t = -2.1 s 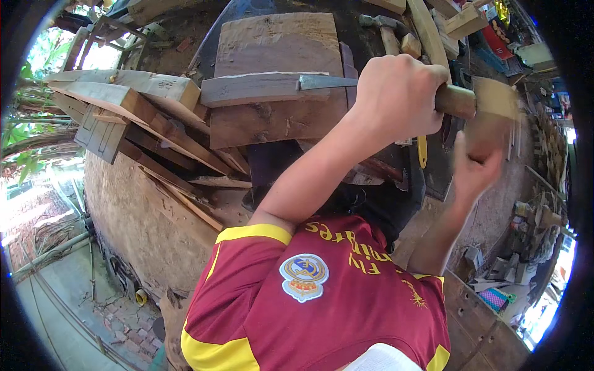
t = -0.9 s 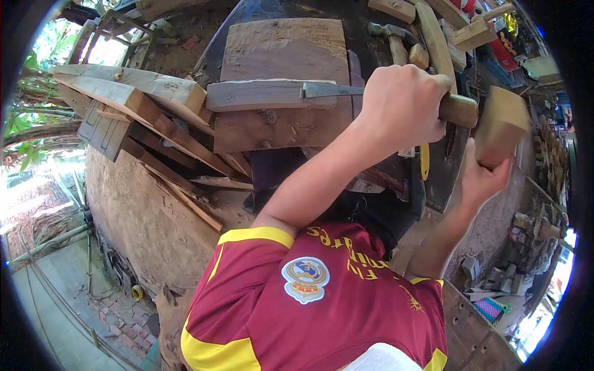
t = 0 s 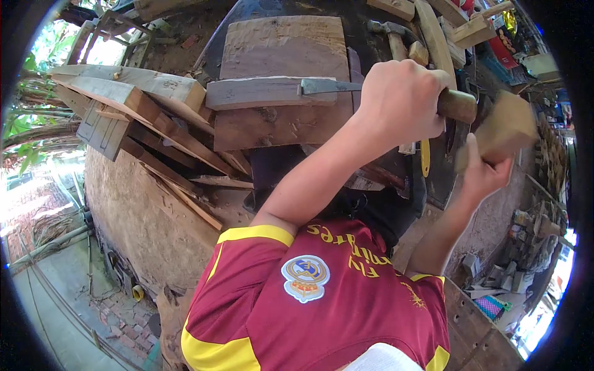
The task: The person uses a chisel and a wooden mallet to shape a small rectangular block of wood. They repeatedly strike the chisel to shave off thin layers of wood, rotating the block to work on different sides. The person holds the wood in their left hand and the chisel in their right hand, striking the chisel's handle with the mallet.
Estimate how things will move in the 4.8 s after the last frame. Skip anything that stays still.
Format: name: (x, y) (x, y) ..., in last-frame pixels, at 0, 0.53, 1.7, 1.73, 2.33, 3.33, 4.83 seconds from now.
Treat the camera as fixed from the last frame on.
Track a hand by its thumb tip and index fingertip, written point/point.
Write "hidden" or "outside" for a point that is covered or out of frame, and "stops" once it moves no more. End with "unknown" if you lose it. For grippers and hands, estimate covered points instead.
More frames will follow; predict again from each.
chisel with wooden handle: (356, 87) (356, 86) (351, 84) (352, 84) (333, 98) (303, 176) (353, 101)
wooden block mallet: (499, 132) (494, 133) (490, 117) (496, 120) (491, 125) (423, 127) (500, 181)
right hand: (473, 131)/(497, 132) (472, 126)/(496, 126) (474, 125)/(502, 128) (474, 125)/(502, 127) (462, 125)/(490, 121) (418, 138)/(442, 112) (495, 189)/(490, 160)

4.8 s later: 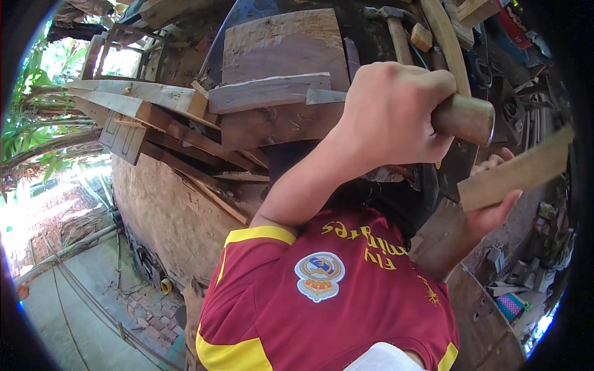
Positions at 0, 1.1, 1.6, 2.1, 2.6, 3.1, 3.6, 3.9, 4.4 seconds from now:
chisel with wooden handle: (342, 96) (353, 92) stops
wooden block mallet: (516, 173) (524, 128) (516, 140) (513, 144) (516, 128) (506, 122) (502, 127) (510, 143) (504, 150)
right hand: (510, 183)/(506, 150) (478, 149)/(505, 138) (469, 150)/(493, 141) (471, 143)/(494, 134) (469, 143)/(494, 137) (466, 146)/(491, 142) (465, 152)/(491, 146) (467, 149)/(495, 145) (464, 147)/(489, 142)

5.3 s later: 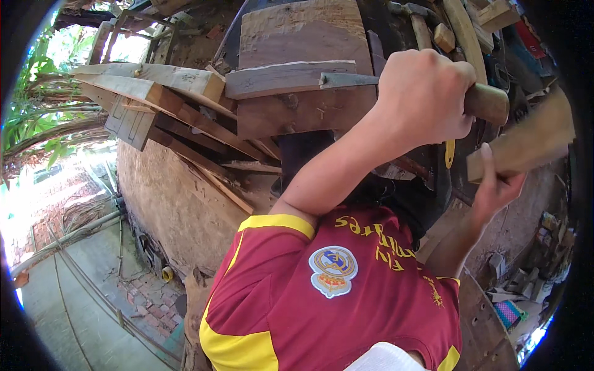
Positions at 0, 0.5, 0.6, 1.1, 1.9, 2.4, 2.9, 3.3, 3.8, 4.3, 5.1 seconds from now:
chisel with wooden handle: (374, 81) (374, 80) (374, 80) (373, 79) (368, 78) (365, 77) (366, 78) (367, 76) (362, 75) (362, 74) (355, 76)
wooden block mallet: (524, 144) (517, 160) (517, 130) (517, 157) (531, 151) (516, 122) (531, 154) (518, 172) (515, 125) (515, 155) (511, 121)
left hand: (460, 108)/(455, 90) (459, 110)/(454, 90) (459, 110)/(455, 90) (459, 110)/(455, 89) (454, 106)/(454, 84) (454, 108)/(453, 84) (452, 105)/(451, 84) (454, 105)/(455, 80) (450, 102)/(450, 77) (449, 101)/(450, 77) (446, 99)/(441, 79)
right hand: (491, 147)/(512, 143) (486, 152)/(511, 147) (483, 149)/(511, 149) (482, 148)/(507, 140) (493, 147)/(518, 146) (488, 142)/(512, 142) (497, 152)/(522, 149) (498, 155)/(518, 155) (489, 141)/(514, 142) (486, 140)/(507, 136) (496, 132)/(522, 134)

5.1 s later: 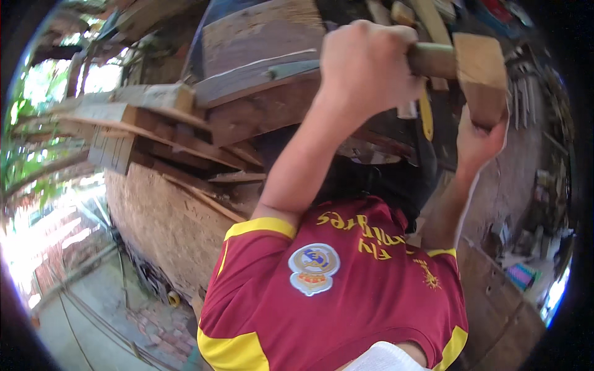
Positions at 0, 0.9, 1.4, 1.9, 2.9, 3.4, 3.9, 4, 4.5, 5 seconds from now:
chisel with wooden handle: (316, 65) (372, 54) (167, 130) (183, 94) (186, 92) (193, 76) (196, 80) (211, 66) (145, 154) (333, 106)
wooden block mallet: (483, 80) (493, 89) (423, 91) (413, 96) (410, 99) outside (31, 89) (62, 56) (401, 30) (459, 113)
left hand: (410, 69)/(401, 51) (380, 57)/(368, 41) (86, 151)/(107, 166) (119, 85)/(130, 109) (134, 71)/(144, 94) (154, 44)/(155, 70) (152, 50)/(156, 75) (159, 39)/(161, 66) (85, 153)/(97, 168) (419, 163)/(429, 136)
right hand: (469, 94)/(497, 90) (463, 108)/(488, 98) (432, 119)/(456, 94) (428, 123)/(449, 95) (426, 121)/(445, 93) unknown

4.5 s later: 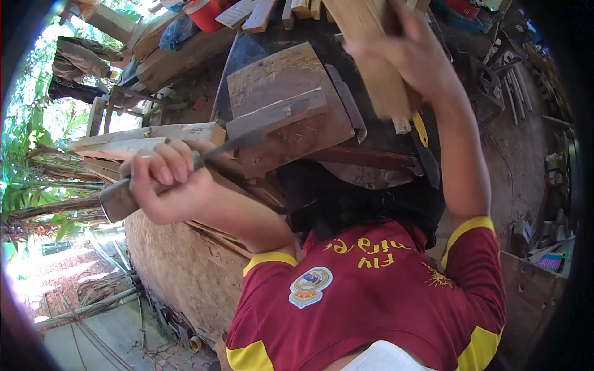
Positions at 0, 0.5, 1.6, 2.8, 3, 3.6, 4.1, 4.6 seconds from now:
chisel with wooden handle: (197, 160) (340, 124) (393, 77) (408, 86) (324, 102) (406, 78) (396, 74) (390, 68)
wooden block mallet: (376, 56) (446, 114) (461, 77) (484, 112) (484, 112) (485, 118) (506, 136) (498, 127)
left hand: (144, 153)/(153, 167) (416, 156)/(416, 130) (390, 85)/(380, 72) (398, 99)/(388, 79) (403, 98)/(392, 79) (400, 89)/(388, 72) (390, 83)/(381, 68) (386, 75)/(374, 63)
right hand: (348, 52)/(359, 9) (436, 151)/(443, 119) (449, 118)/(472, 95) (458, 135)/(479, 112) (459, 135)/(481, 111) (461, 141)/(483, 118) (478, 161)/(501, 133) (473, 156)/(498, 128)

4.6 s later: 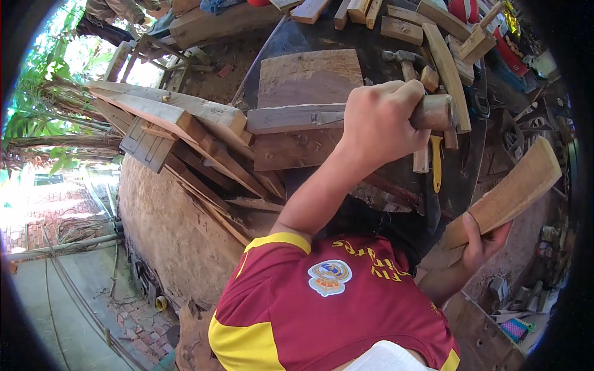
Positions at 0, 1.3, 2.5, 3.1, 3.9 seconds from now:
chisel with wooden handle: (428, 111) (355, 115) (354, 114) (346, 112) (346, 121)
wooden block mallet: (507, 196) (469, 139) (482, 141) (491, 156) (477, 169)
left hand: (421, 116)/(414, 101) (425, 127)/(419, 110) (428, 123)/(414, 108) (417, 118)/(407, 106) (422, 141)/(419, 122)
right hand: (474, 214)/(507, 196) (458, 177)/(485, 157) (461, 178)/(485, 168) (466, 180)/(495, 167) (447, 191)/(476, 175)

